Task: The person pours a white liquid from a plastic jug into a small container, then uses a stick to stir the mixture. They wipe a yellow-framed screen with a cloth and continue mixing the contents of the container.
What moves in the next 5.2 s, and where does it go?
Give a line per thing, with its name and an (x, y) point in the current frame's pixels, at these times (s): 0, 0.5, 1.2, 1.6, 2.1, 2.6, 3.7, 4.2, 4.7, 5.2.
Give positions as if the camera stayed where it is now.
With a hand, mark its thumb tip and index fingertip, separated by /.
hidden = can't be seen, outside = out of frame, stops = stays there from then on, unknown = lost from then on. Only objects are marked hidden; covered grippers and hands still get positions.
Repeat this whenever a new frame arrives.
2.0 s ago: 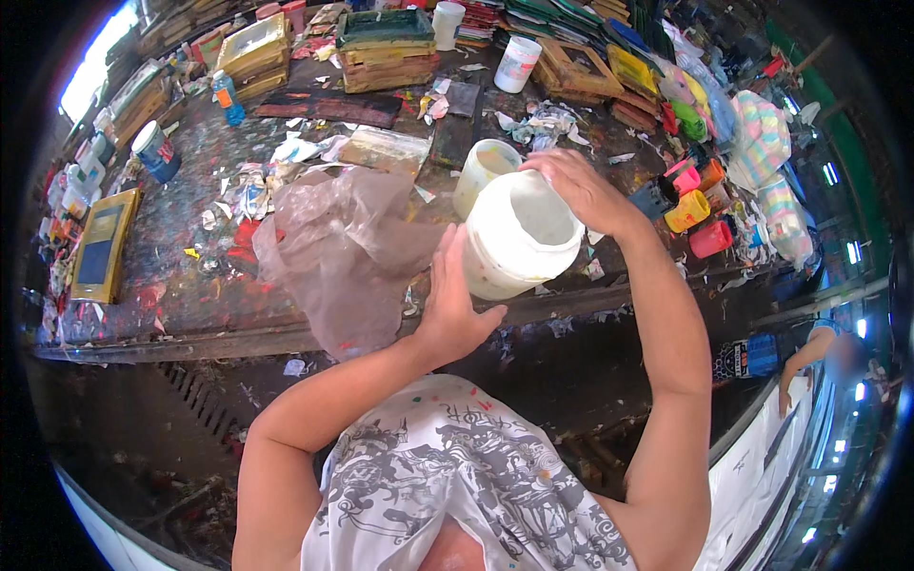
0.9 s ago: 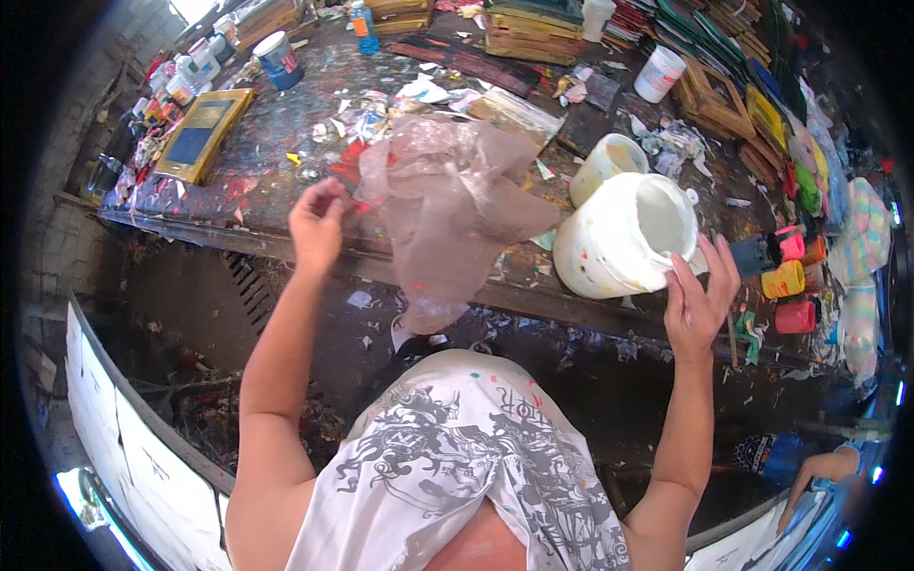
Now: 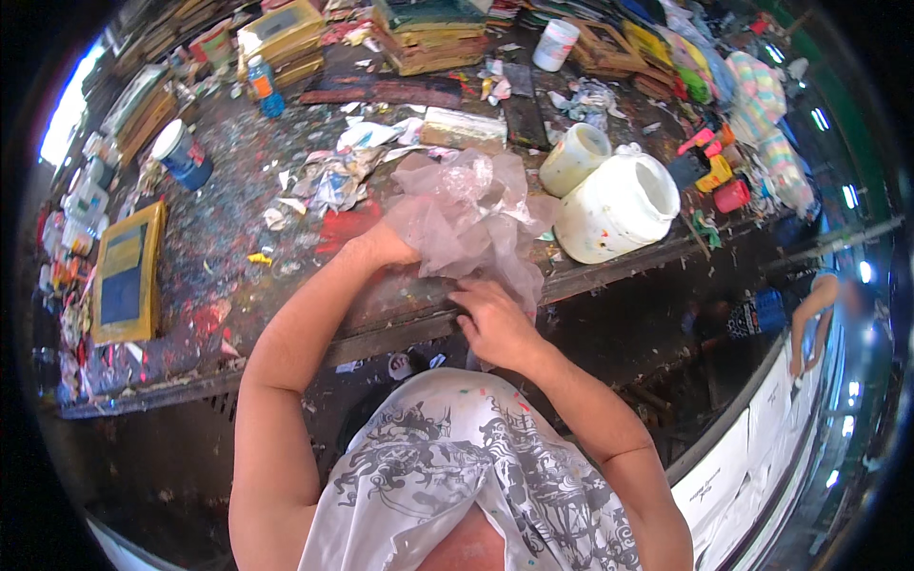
pinkish-grey mesh straining cloth: (471, 226) (511, 165) (507, 106) (548, 80) (547, 95) (553, 87) (573, 84) (580, 50) (514, 72) (481, 76)
left hand: (445, 249)/(465, 220) (515, 194)/(510, 152) (498, 126)/(493, 115) (536, 105)/(528, 86) (530, 60)/(533, 66) (524, 37)/(524, 39) (532, 9)/(542, 15) outside outside outside
right hand: (464, 320)/(456, 291) (507, 216)/(497, 190) (499, 216)/(502, 175) (477, 195)/(473, 153) (466, 157)/(463, 145) (466, 150)/(465, 138) (463, 161)/(450, 178) (459, 195)/(445, 197) (463, 204)/(456, 197) (491, 257)/(481, 233)

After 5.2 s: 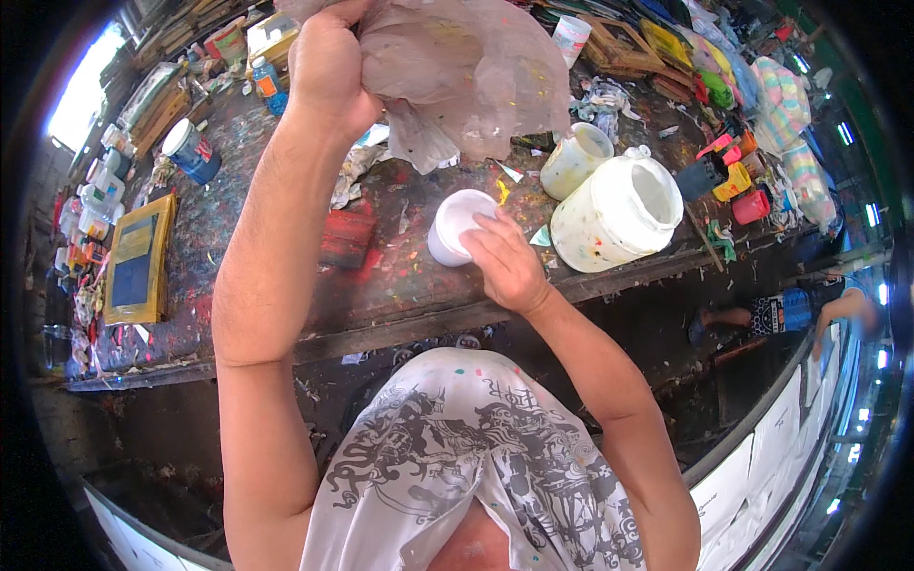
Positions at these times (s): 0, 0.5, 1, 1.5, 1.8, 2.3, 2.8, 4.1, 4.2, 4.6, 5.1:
pinkish-grey mesh straining cloth: (454, 74) (437, 79) (411, 73) (578, 68) (627, 71) (680, 117) (448, 2) (124, 506) (121, 506) (107, 506) hidden
left hand: outside outside outside outside outside (647, 50)/(661, 51) outside (126, 529)/(118, 522) (122, 527)/(115, 520) (105, 521)/(100, 510) unknown
right hand: (477, 261)/(465, 236) (475, 263)/(470, 255) (530, 275)/(531, 272) (632, 278)/(641, 279) (673, 296)/(681, 296) (667, 267)/(673, 266) (641, 244)/(644, 245) (119, 356)/(113, 361) (112, 357)/(107, 362) (84, 402)/(80, 405) (67, 402)/(64, 404)

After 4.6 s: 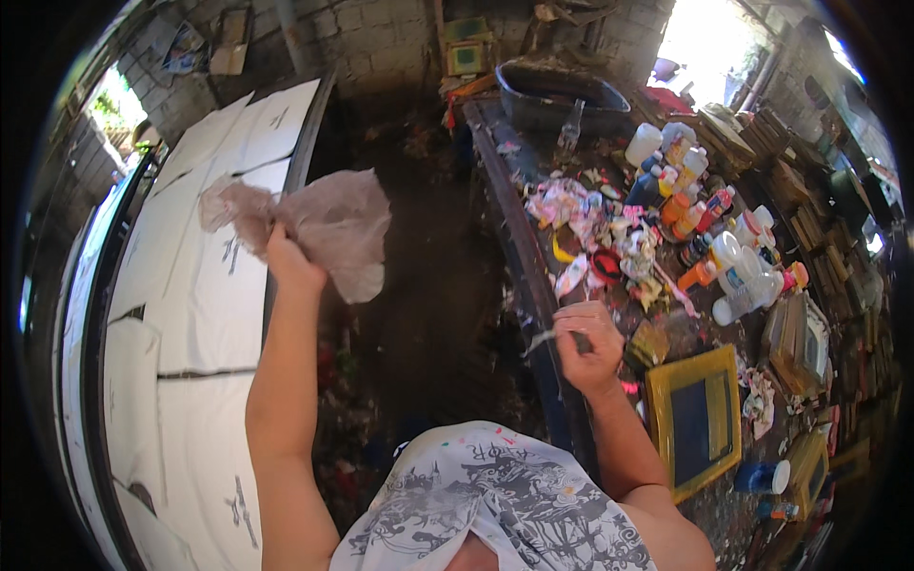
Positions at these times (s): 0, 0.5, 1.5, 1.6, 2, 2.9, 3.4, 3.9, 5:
pinkish-grey mesh straining cloth: (317, 226) (356, 105) (577, 104) (584, 113) (605, 138) (604, 148) (595, 140) (599, 143) (583, 144)
left hand: (285, 212)/(302, 195) (338, 87)/(350, 82) (529, 124)/(538, 131) (531, 128)/(538, 136) (563, 133)/(571, 134) (573, 135)/(581, 137) (568, 123)/(575, 125) (565, 133)/(572, 138) (572, 129)/(577, 135)
right hand: (564, 323)/(566, 323) (500, 167)/(499, 160) (533, 112)/(542, 108) (537, 120)/(551, 117) (552, 139)/(562, 144) (572, 139)/(576, 145) (558, 137)/(558, 144) (561, 139)/(573, 139) (546, 146)/(556, 155)

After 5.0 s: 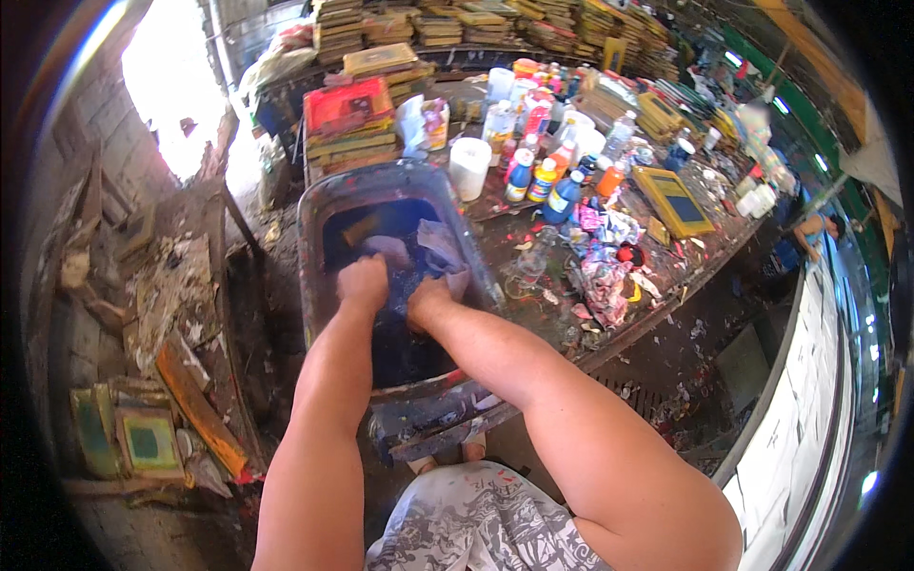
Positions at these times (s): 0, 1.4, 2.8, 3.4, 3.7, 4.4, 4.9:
pinkish-grey mesh straining cloth: (414, 261) (395, 243) (396, 178) (385, 278) (391, 298) (411, 268) (400, 275)
left hand: (379, 273)/(380, 268) (372, 256)/(374, 237) (385, 118)/(367, 129) (379, 306)/(386, 275) (379, 289)/(379, 283) (386, 297)/(392, 278) (384, 294)/(387, 260)
right hand: (418, 320)/(419, 306) (420, 259)/(397, 245) (421, 61)/(423, 52) (420, 311)/(402, 287) (419, 307)/(411, 295) (425, 290)/(424, 289) (423, 297)/(424, 298)

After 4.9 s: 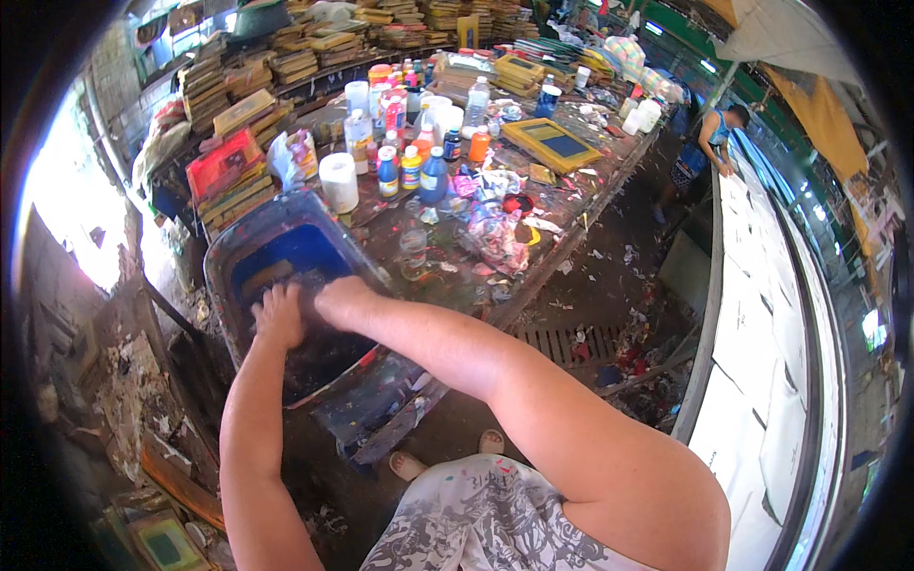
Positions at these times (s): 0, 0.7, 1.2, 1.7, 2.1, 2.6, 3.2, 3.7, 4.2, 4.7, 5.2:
pinkish-grey mesh straining cloth: (308, 300) (262, 292) (252, 258) (227, 279) (251, 267) (263, 247) (246, 297) (259, 257) (280, 306) (209, 303) (305, 213)
left hand: (300, 322)/(294, 291) (222, 192)/(216, 197) (205, 130)/(207, 134) (204, 274)/(215, 263) (274, 243)/(272, 240) (285, 240)/(276, 234) (231, 259)/(234, 254) (267, 242)/(272, 253) (294, 290)/(284, 308) (172, 253)/(180, 272) (295, 132)/(283, 148)
right hand: (333, 312)/(336, 313) (313, 294)/(308, 250) (278, 220)/(280, 214) (219, 293)/(224, 285) (286, 287)/(246, 256) (262, 292)/(261, 277) (252, 311)/(242, 260) (267, 307)/(266, 299) (264, 352)/(273, 352) (358, 367)/(356, 360) (542, 339)/(529, 316)

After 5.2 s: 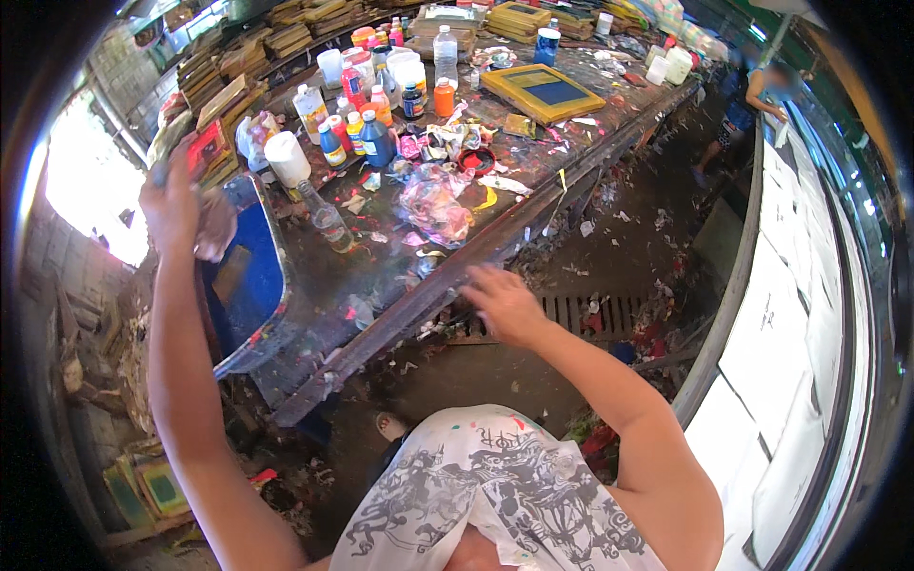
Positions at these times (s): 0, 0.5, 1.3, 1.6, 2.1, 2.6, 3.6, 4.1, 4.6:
pinkish-grey mesh straining cloth: (204, 211) (451, 64) (472, 97) (483, 109) stops
left hand: (179, 152)/(182, 162) (449, 73)/(443, 62) (508, 107)/(504, 106) (521, 98)/(516, 98) (517, 106)/(513, 119) (537, 99)/(531, 97) (626, 92)/(624, 86) (601, 53)/(595, 59) (577, 57)/(573, 58)
right hand: (483, 316)/(465, 290) (636, 345)/(642, 320) (697, 282)/(701, 265) (699, 239)/(700, 225) (679, 161)/(676, 148) (654, 103)/(648, 90) (583, 68)/(580, 67) (590, 62)/(585, 58) (609, 66)/(594, 65)

